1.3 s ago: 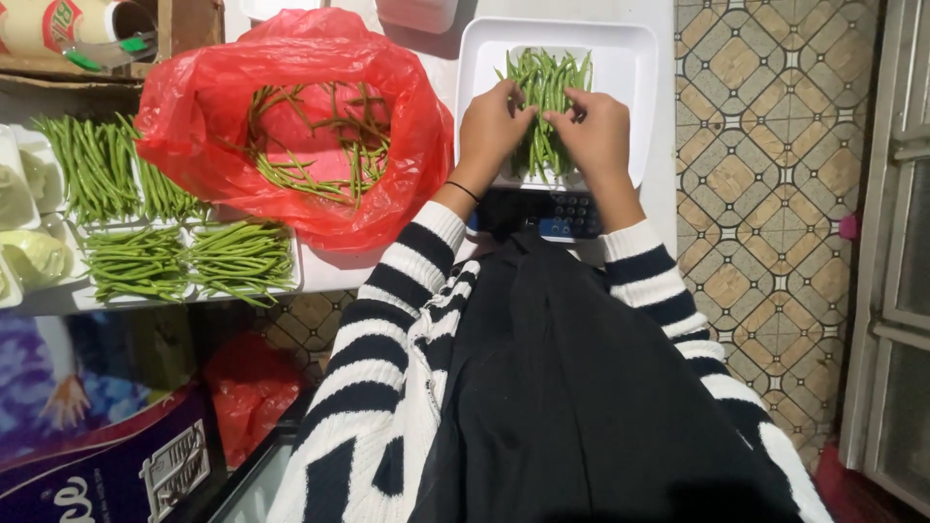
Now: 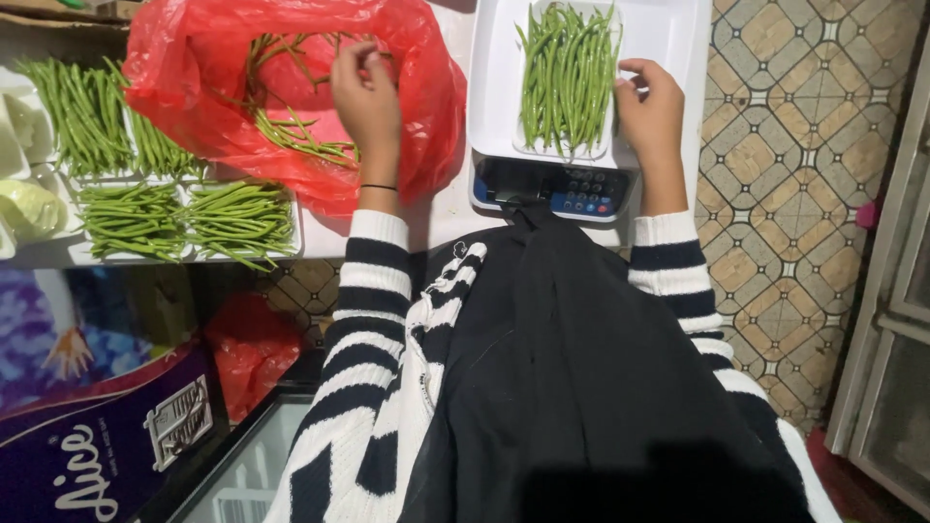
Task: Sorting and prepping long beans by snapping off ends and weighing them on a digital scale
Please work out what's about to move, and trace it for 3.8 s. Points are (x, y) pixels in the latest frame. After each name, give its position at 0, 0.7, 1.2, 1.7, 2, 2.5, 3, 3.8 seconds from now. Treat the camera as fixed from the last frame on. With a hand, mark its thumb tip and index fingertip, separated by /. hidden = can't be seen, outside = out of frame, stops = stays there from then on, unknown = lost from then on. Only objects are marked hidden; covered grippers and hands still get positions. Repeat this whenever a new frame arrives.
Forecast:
short green bean: hidden hidden (350, 110) (317, 62) hidden hidden hidden (356, 74)
left hand: (370, 57)/(378, 49) (356, 132)/(353, 122) (348, 126)/(351, 122) (318, 76)/(314, 63) (342, 92)/(336, 81) (352, 98)/(359, 86) (367, 101)/(361, 88) (345, 101)/(351, 65)
right hand: (622, 79)/(618, 64) (607, 100)/(616, 80) (631, 82)/(627, 81) (643, 74)/(642, 62) (641, 70)/(642, 55) (640, 68)/(639, 57) (636, 76)/(637, 64) (632, 75)/(631, 64)

